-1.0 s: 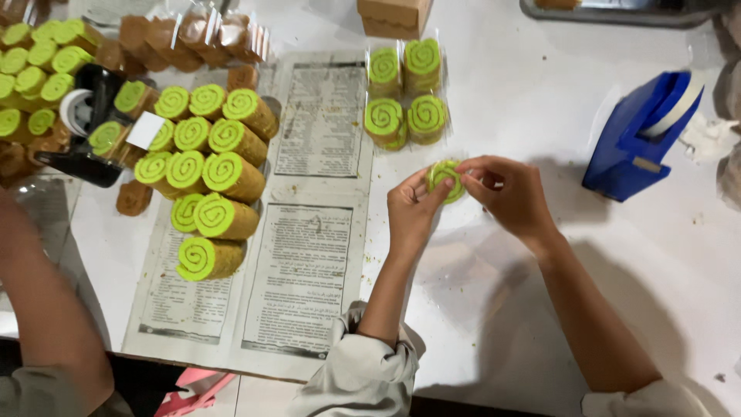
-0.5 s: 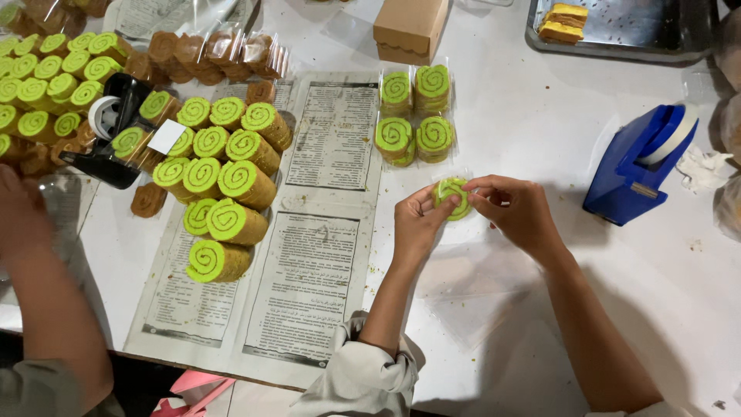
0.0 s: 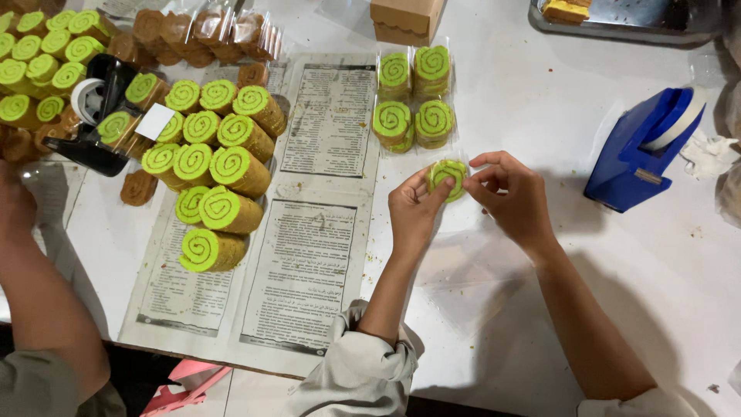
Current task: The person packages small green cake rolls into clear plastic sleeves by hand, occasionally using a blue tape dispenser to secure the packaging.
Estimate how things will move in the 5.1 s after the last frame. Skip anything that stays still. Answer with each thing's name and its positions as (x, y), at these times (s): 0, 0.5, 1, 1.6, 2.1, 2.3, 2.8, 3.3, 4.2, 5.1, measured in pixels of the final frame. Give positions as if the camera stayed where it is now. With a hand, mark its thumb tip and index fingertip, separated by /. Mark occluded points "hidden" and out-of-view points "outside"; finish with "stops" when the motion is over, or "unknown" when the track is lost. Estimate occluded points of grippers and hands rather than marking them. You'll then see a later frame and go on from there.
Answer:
right hand: (469, 183)/(472, 168) (463, 183)/(467, 180) (462, 181)/(465, 182) (466, 176)/(465, 181) (460, 176)/(463, 177) (459, 178)/(464, 177) (459, 180)/(463, 178) (466, 177)/(471, 180) (473, 167)/(482, 168) (472, 179)/(481, 170)

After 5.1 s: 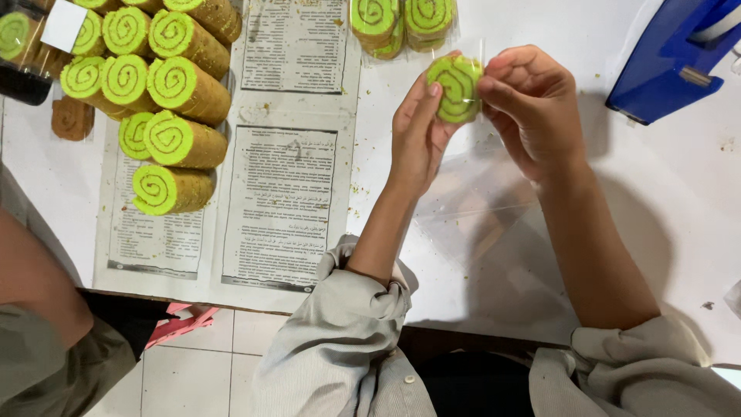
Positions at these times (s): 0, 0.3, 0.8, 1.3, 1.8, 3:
green cake roll slice in clear sleeve: (455, 88) (445, 87) (438, 94) (461, 80) (459, 85) (375, 12)
left hand: (441, 87)/(454, 57) (441, 83)/(444, 59) (434, 87)/(441, 76) (344, 92)/(368, 70) (345, 94)/(366, 72) (346, 58)/(341, 28)
right hand: (479, 86)/(491, 72) (480, 73)/(478, 69) (447, 104)/(462, 83) (478, 84)/(485, 78) (475, 86)/(484, 79) (397, 36)/(400, 10)

